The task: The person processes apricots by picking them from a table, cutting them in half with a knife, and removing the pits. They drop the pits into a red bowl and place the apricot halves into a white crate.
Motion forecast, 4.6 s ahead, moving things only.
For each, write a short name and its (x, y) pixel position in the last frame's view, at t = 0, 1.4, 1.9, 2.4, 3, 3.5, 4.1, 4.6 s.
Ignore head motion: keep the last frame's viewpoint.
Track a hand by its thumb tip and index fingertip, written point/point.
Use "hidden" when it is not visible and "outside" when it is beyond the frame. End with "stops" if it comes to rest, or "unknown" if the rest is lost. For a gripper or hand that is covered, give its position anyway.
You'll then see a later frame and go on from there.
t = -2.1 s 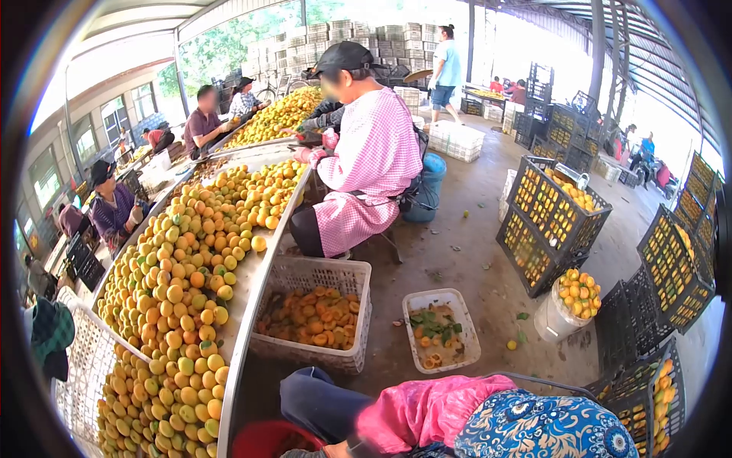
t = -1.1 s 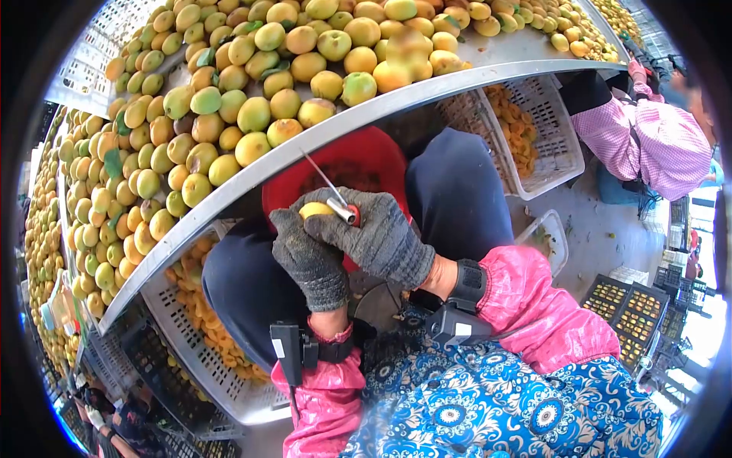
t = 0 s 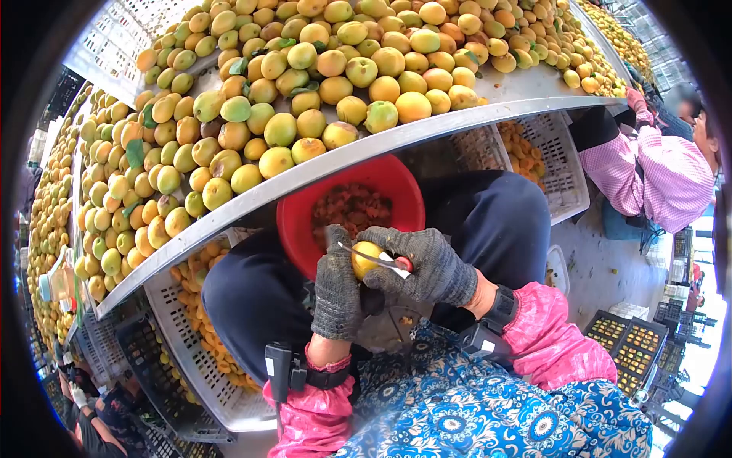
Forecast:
curved knife with red handle: (391, 266) (356, 229) (359, 218) (420, 195) (349, 159) (291, 209) (355, 190) (415, 155)
yellow apricot: (366, 259) (340, 232) (338, 222) (364, 237) (335, 297) (324, 330) (364, 303) (389, 304)
left hand: (339, 232)/(365, 243) (329, 227)/(332, 233) (342, 224)/(331, 229) (315, 226)/(353, 215) (282, 270)/(339, 261) (271, 296)/(323, 296) (399, 302)/(362, 262) (366, 266)/(395, 260)
right hand: (369, 283)/(363, 236) (336, 244)/(341, 231) (334, 229)/(347, 232) (401, 184)/(393, 227) (278, 208)/(293, 260) (205, 214)/(215, 248) (284, 242)/(282, 225) (382, 153)/(371, 205)

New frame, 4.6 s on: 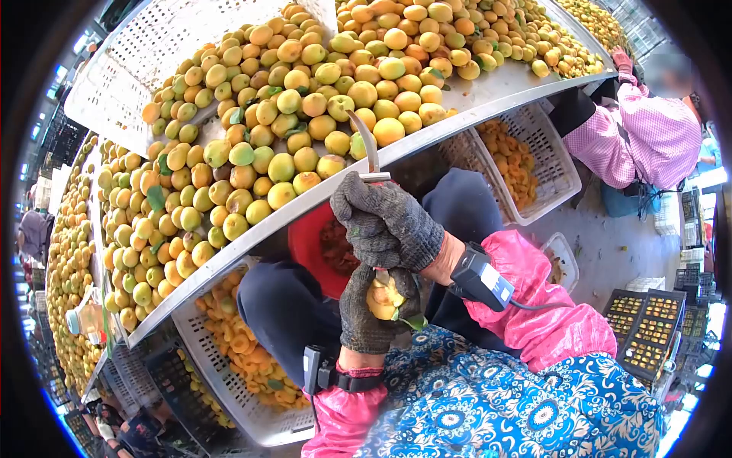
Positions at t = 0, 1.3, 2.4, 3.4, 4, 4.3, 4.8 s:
curved knife with red handle: (375, 176) (410, 166) (438, 145) (414, 202) (378, 209) (375, 194) (379, 186)
yellow apricot: (384, 298) (392, 272) (360, 251) (335, 238) hidden hidden hidden
left hand: (362, 269)/(384, 261) (367, 246)/(389, 231) (330, 231)/(351, 235) (287, 233)/(341, 209) (191, 317)/(184, 314) (196, 223)/(193, 221) (220, 213)/(209, 214)
right hand: (350, 179)/(350, 217) (378, 173)/(375, 195) (399, 157)/(385, 176) (402, 239)/(393, 231) (377, 239)/(378, 219) (377, 215)/(378, 200) (378, 205)/(380, 191)

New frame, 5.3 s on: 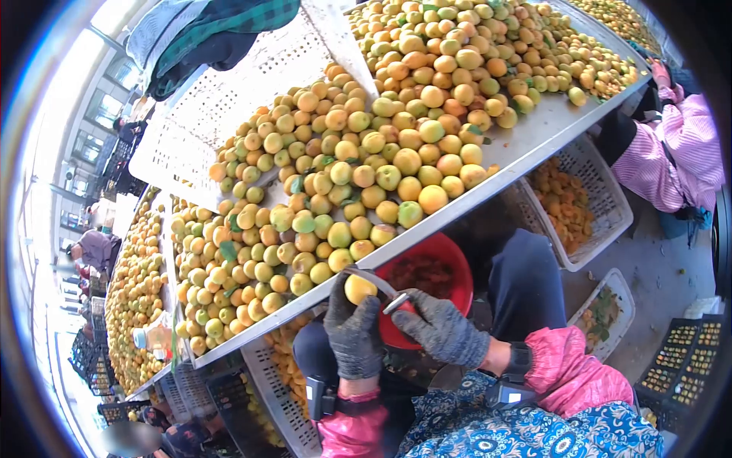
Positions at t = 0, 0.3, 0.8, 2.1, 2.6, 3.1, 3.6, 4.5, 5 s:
curved knife with red handle: (396, 300) (416, 305) (431, 320) hidden hidden hidden (440, 329) (429, 312) (423, 267)
yellow apricot: (360, 287) (395, 299) (404, 314) hidden hidden hidden (421, 327) (411, 336) (434, 358)
left hand: (369, 298)/(350, 269) (391, 308)/(388, 277) (411, 327)/(394, 296) unknown
right hand: (398, 319)/(396, 302) (414, 326)/(415, 298) (431, 338)/(431, 316) unknown

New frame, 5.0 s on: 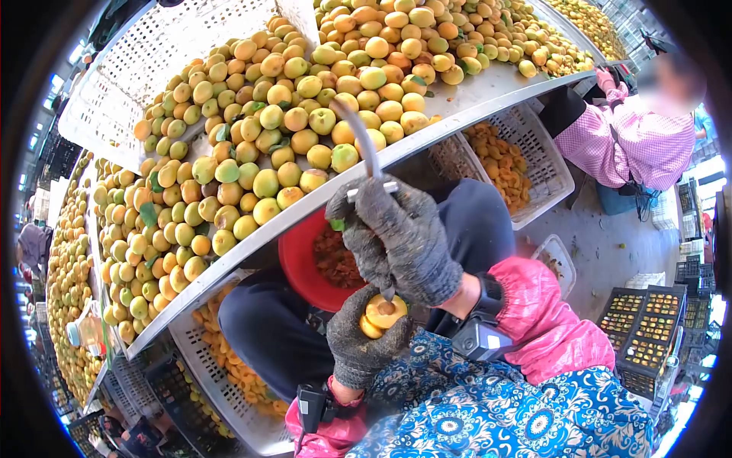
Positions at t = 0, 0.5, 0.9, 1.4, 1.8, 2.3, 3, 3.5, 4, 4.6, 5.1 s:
curved knife with red handle: (374, 188) (338, 200) (321, 213) (314, 210) (310, 262) (339, 240) (350, 212) (362, 207) (370, 197) (370, 236) (405, 299)
yellow apricot: (383, 314) (389, 324) (376, 328) (327, 293) (309, 302) (186, 347) hidden hidden hidden hidden hidden
yellow-green apricot: (265, 211) (265, 211) (265, 211) (265, 211) (265, 211) (265, 211) (268, 211) hidden hidden (335, 226) (375, 293)
left hand: (409, 319)/(377, 289) (415, 330)/(392, 300) (395, 331)/(383, 306) (302, 284)/(339, 282) (277, 288)/(313, 286) (182, 345)/(176, 335) (259, 220)/(270, 190) (260, 209)/(260, 169) (276, 198)/(260, 175) (332, 236)/(335, 210) (389, 318)/(365, 276)
right hand: (374, 172)/(340, 204) (340, 194)/(334, 236) (327, 199)/(321, 238) (308, 224)/(307, 240) (305, 293)/(306, 280) (338, 264)/(339, 246) (348, 229)/(348, 210) (355, 222)/(359, 208) (366, 213)/(367, 205) (364, 257)/(355, 218) (395, 322)/(385, 295)

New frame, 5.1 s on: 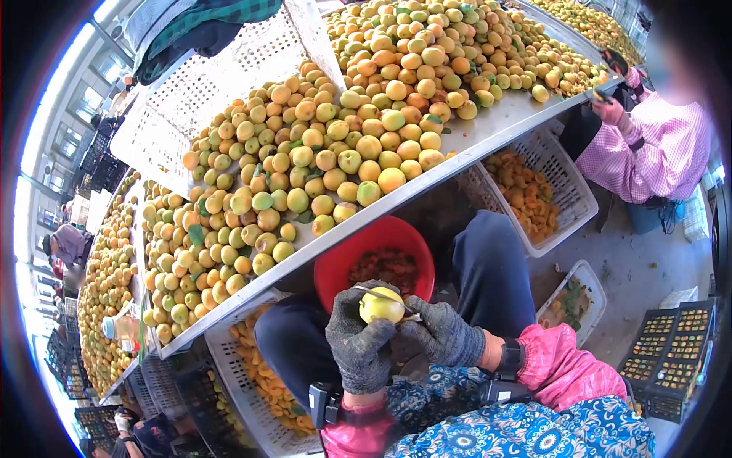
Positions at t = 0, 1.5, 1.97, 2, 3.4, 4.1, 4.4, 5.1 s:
curved knife with red handle: (409, 314) (427, 329) (421, 307) (419, 317) (417, 336) (418, 337) (415, 334) (411, 331)
yellow-green apricot: (381, 306) (393, 328) (399, 334) (397, 336) (383, 340) (382, 334) (376, 325) (373, 324)
left hand: (387, 324)/(373, 290) (414, 350)/(390, 307) (416, 351)/(396, 318) (417, 350)/(397, 318) (398, 355)/(385, 323) (401, 344)/(379, 317) (396, 337)/(380, 311) (395, 333)/(370, 309)
right hand: (398, 332)/(392, 310) (417, 351)/(411, 333) (409, 332)/(398, 316) (408, 335)/(398, 319) (410, 352)/(413, 334) (409, 355)/(412, 328) (405, 348)/(397, 319) (407, 340)/(402, 319)

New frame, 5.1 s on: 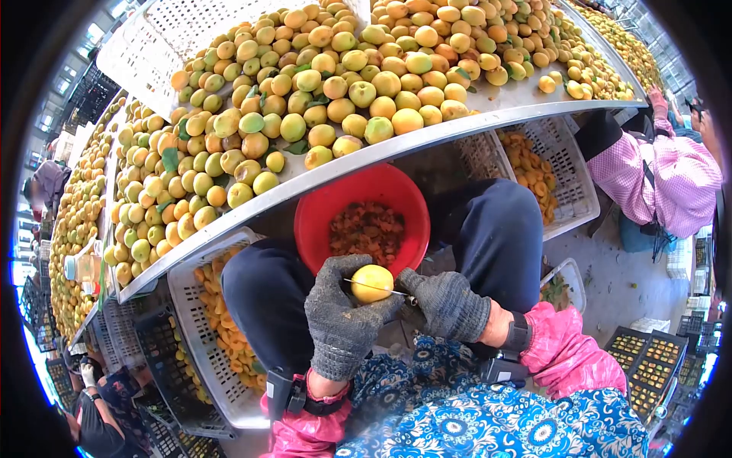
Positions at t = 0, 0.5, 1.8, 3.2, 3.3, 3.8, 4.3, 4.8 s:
curved knife with red handle: (407, 298) (464, 276) (365, 229) (292, 186) (335, 187) (354, 260) (412, 217) (376, 286)
yellow-green apricot: (372, 284) (378, 290) (342, 228) (336, 291) (331, 288) (336, 278) (340, 269) (344, 280)
left hand: (395, 298)/(368, 264) (392, 304)/(370, 267) (330, 228)/(337, 231) (295, 260)/(333, 261) (288, 260)/(332, 263) (318, 259)/(350, 249) (313, 250)/(354, 243) (313, 255)/(361, 257)
right hand: (402, 308)/(399, 282) (433, 306)/(428, 282) (336, 237)/(339, 227) (237, 224)/(241, 213) (279, 221)/(290, 217) (348, 270)/(344, 252) (382, 235)/(375, 228) (368, 296)/(349, 271)

